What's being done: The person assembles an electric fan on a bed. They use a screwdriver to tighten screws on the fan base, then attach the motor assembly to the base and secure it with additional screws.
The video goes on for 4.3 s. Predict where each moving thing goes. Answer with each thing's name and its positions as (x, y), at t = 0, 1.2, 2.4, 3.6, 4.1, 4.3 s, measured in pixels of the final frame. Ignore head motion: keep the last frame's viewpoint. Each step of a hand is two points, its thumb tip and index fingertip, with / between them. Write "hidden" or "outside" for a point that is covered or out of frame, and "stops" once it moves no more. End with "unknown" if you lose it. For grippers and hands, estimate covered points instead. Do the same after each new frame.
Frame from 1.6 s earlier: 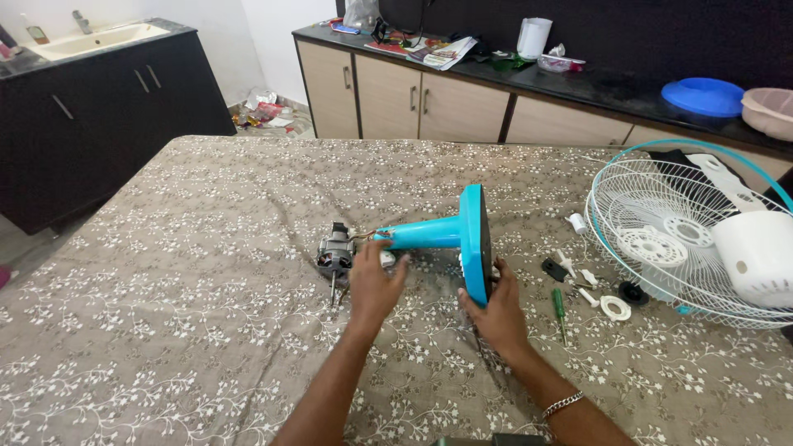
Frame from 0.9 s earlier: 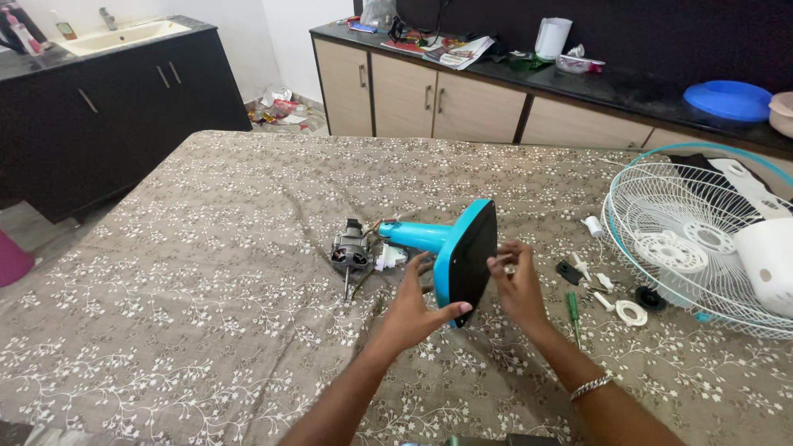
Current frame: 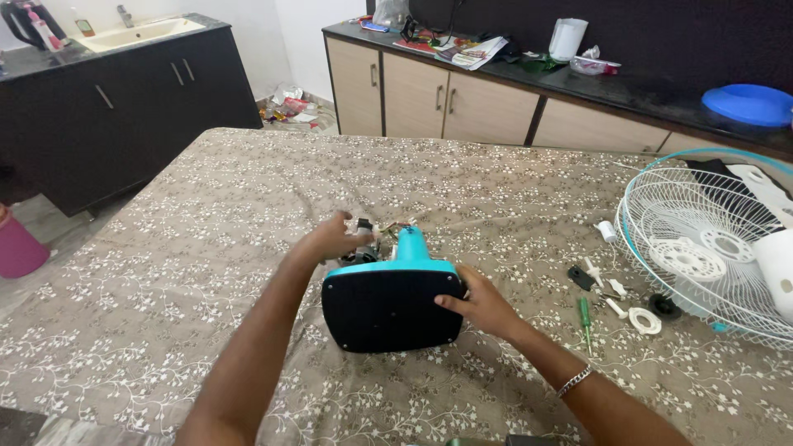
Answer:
turquoise fan base with stand: (396, 287) (390, 311) (354, 279) (367, 253) stops
metal fan motor with white bracket: (359, 243) (377, 232) (426, 204) (497, 252) stops
left hand: (376, 238)/(349, 222) (392, 317)/(406, 268) (318, 259)/(343, 258) (487, 310)/(482, 264) (503, 286)/(485, 248) (490, 284)/(480, 248)
right hand: (437, 300)/(443, 274) (423, 254)/(427, 242) (424, 211)/(439, 187) (531, 277)/(528, 257) (512, 281)/(517, 264) (511, 282)/(509, 265)

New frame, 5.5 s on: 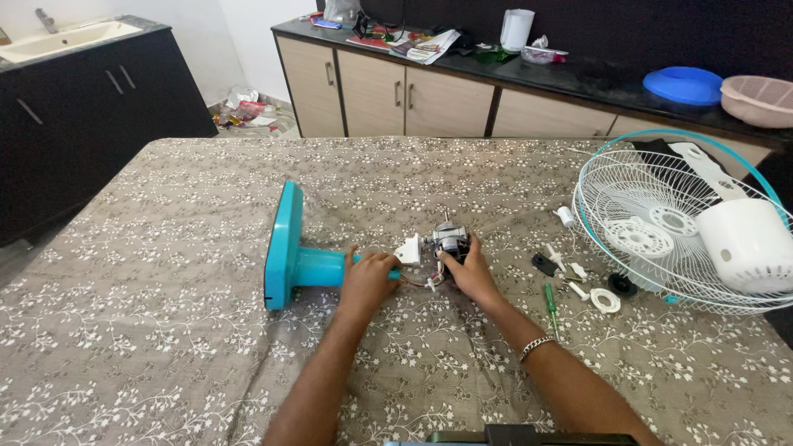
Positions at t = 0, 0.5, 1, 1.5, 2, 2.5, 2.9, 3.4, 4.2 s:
metal fan motor with white bracket: (451, 243) (458, 248) (452, 251) (441, 258) (447, 257) (451, 261) stops
left hand: (399, 286)/(399, 268) (421, 266)/(403, 227) (427, 281)/(413, 242) (425, 292)/(406, 245) (448, 301)/(446, 245) (435, 271)/(446, 240) (439, 287)/(444, 243) (446, 295)/(451, 248) (445, 295)/(446, 247)
right hand: (441, 254)/(472, 233) (465, 251)/(470, 240) (456, 261)/(471, 241) (440, 281)/(461, 248) (456, 278)/(466, 266) (464, 271)/(468, 268) (495, 266)/(495, 262) (567, 287)/(564, 283) (553, 277)/(554, 282)

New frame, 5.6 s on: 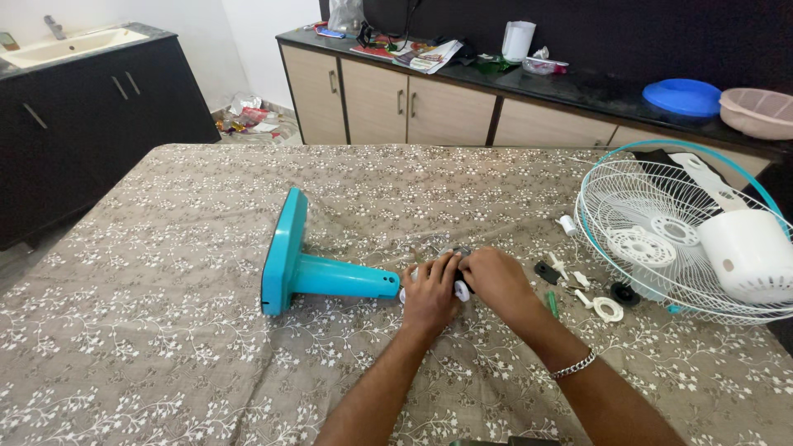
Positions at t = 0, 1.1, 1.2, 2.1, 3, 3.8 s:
green-handled screwdriver: (553, 306) (553, 306) (553, 306) hidden (481, 273) (477, 289)
right hand: (464, 272)/(468, 271) (464, 267)/(467, 266) (464, 266)/(466, 265) (511, 267)/(527, 265) (474, 278)/(485, 268) (468, 294)/(472, 280)

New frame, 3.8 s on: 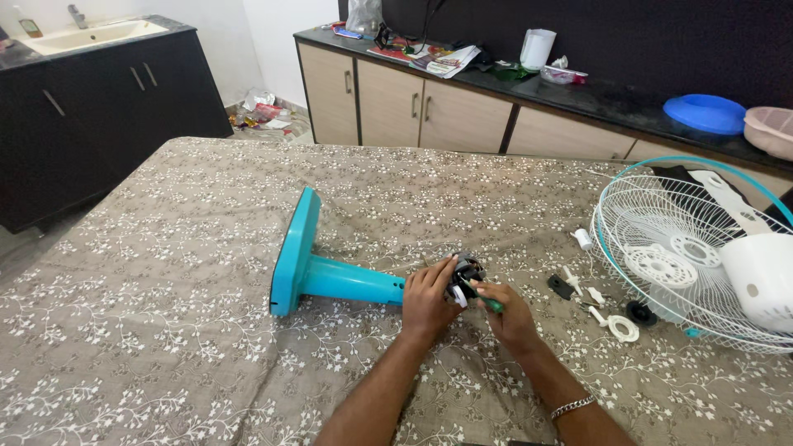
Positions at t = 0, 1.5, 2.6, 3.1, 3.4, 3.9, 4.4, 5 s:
green-handled screwdriver: (487, 301) (474, 285) (476, 289) (473, 286) (473, 287) (474, 291) stops
right hand: (477, 305)/(482, 292) (478, 299)/(482, 287) (472, 307)/(474, 299) (482, 305)/(479, 290) (481, 307)/(477, 296) (471, 308)/(472, 302) (471, 315)/(471, 306) (464, 319)/(463, 310)

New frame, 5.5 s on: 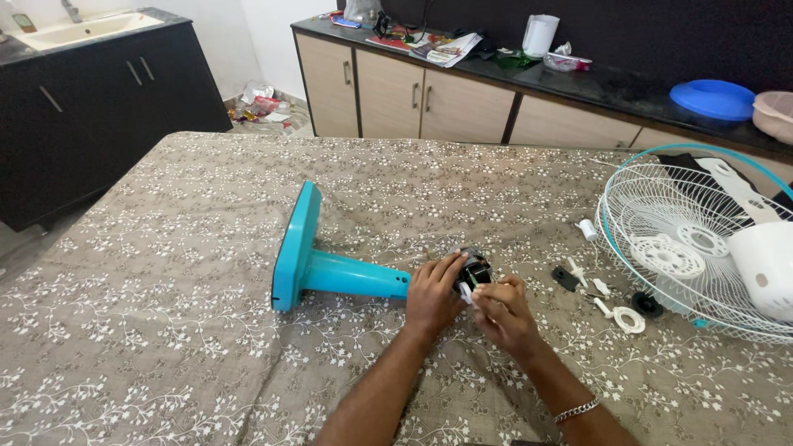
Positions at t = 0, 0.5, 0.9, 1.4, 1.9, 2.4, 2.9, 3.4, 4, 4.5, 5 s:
green-handled screwdriver: (477, 284) (480, 281) (476, 280) (478, 277) (476, 280) (473, 282) (475, 279) (474, 280) (474, 281) (532, 271) (565, 289)
left hand: (466, 299)/(463, 255) (463, 300)/(461, 255) (475, 292)/(462, 253) (460, 294)/(462, 254) (463, 296)/(461, 255) (469, 298)/(459, 254) (472, 297)/(459, 255) (464, 298)/(461, 255) (463, 298)/(461, 255) (462, 300)/(468, 259) (464, 306)/(476, 265)
right hand: (474, 308)/(473, 299) (480, 304)/(480, 291) (476, 306)/(474, 293) (482, 298)/(480, 284) (478, 300)/(479, 290) (475, 303)/(472, 301) (476, 305)/(472, 297) (478, 302)/(482, 301) (475, 298)/(485, 295) (522, 275)/(534, 255) (554, 287)/(568, 284)

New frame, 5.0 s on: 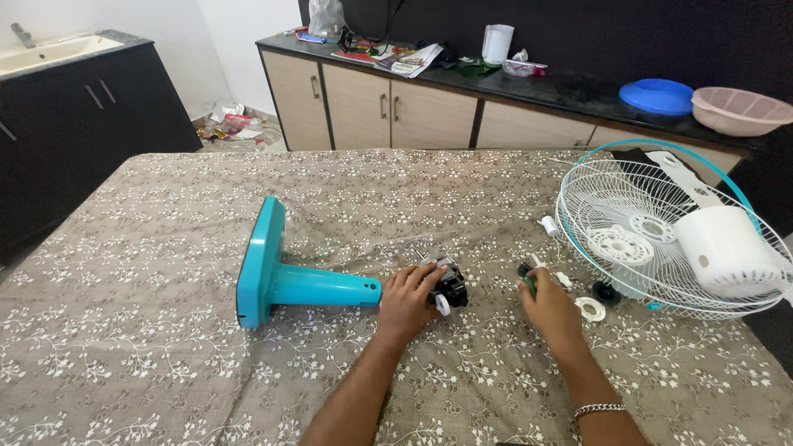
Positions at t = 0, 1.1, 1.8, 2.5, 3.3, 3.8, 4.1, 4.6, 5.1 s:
metal fan motor with white bracket: (446, 285) (429, 281) (435, 285) (454, 282) (458, 282) (458, 281) (445, 278) (441, 278) (438, 279)
green-handled screwdriver: (530, 285) (527, 303) stops
left hand: (435, 309)/(443, 268) (390, 277)/(390, 251) (447, 356)/(442, 342) (414, 313)/(398, 301) (411, 290)/(410, 270) (422, 293)/(427, 282) (430, 298)/(426, 290) (432, 301)/(429, 299) (431, 315)/(436, 299)
right hand: (521, 283)/(534, 279) (412, 297)/(428, 259) (429, 291)/(438, 258) (453, 283)/(460, 256) (467, 271)/(471, 253) (462, 274)/(466, 255) (439, 278)/(452, 253) (434, 291)/(460, 269) (442, 318)/(441, 297)

